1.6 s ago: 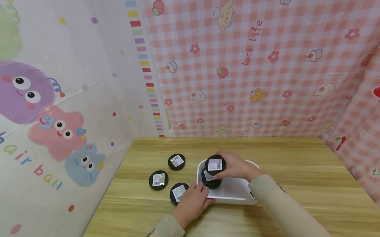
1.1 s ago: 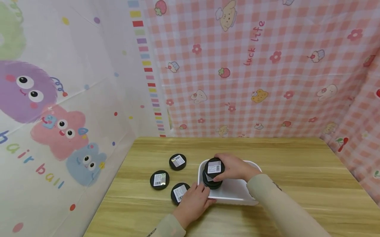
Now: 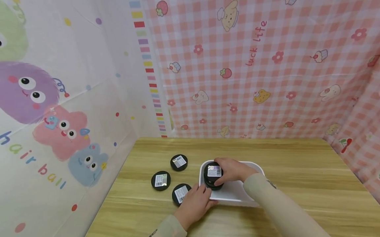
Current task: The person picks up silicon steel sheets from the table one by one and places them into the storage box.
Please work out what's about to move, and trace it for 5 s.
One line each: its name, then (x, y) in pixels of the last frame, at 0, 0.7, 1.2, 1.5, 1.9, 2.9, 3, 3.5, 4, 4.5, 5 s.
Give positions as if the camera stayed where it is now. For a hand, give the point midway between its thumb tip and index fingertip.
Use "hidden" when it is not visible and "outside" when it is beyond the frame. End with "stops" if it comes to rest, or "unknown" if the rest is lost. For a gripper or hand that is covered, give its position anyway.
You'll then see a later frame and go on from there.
right hand: (212, 170) (211, 171) (212, 171) (214, 169) (217, 167) (234, 176) (235, 177) (240, 183) (245, 187) (246, 193) (251, 199)

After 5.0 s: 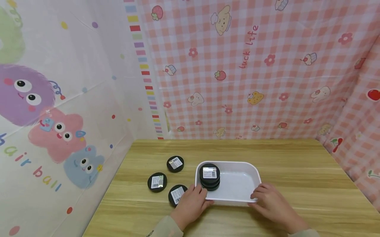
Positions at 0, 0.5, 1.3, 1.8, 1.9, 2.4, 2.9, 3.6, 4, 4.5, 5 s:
left hand: (207, 196) (207, 195) (207, 195) (207, 195) (207, 195) (207, 195) (207, 195) (203, 188) (197, 184) (190, 186) (185, 190)

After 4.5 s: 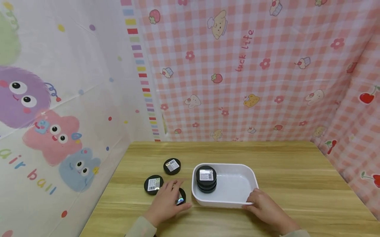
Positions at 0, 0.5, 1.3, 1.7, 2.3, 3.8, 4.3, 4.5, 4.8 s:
black round labeled steel disc: (179, 197) (179, 197) (177, 197) (177, 197) (179, 197) (184, 188) (185, 185) (187, 184) (192, 182)
left hand: (187, 188) (182, 192) (179, 194) (178, 195) (179, 194) (183, 185) (184, 183) (186, 182) (191, 181)

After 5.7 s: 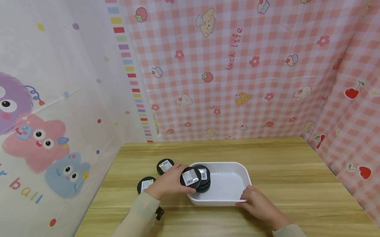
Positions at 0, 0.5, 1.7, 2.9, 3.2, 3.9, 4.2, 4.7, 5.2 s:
black round labeled steel disc: (191, 178) (195, 175) (203, 169) (215, 169) (217, 169) (221, 171) (224, 172) (226, 174) (229, 175)
left hand: (191, 175) (195, 173) (203, 167) (215, 168) (217, 168) (221, 171) (223, 173) (225, 174) (228, 176)

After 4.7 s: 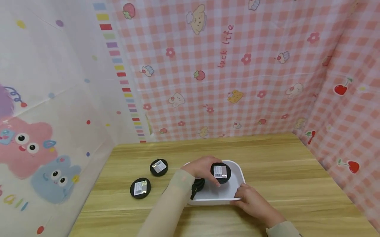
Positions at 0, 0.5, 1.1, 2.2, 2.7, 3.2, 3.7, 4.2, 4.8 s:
black round labeled steel disc: (220, 172) (223, 173) (227, 175) (229, 178) stops
left hand: (219, 173) (222, 175) (225, 177) stops

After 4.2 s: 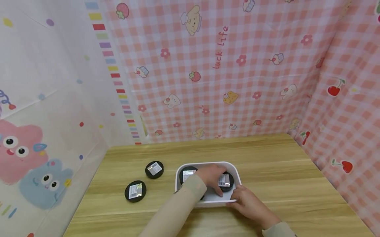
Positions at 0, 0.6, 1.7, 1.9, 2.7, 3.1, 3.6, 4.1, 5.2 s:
left hand: (221, 182) (221, 181) (222, 171) (221, 170) (219, 171) (217, 176) (210, 180) (201, 181) (183, 182)

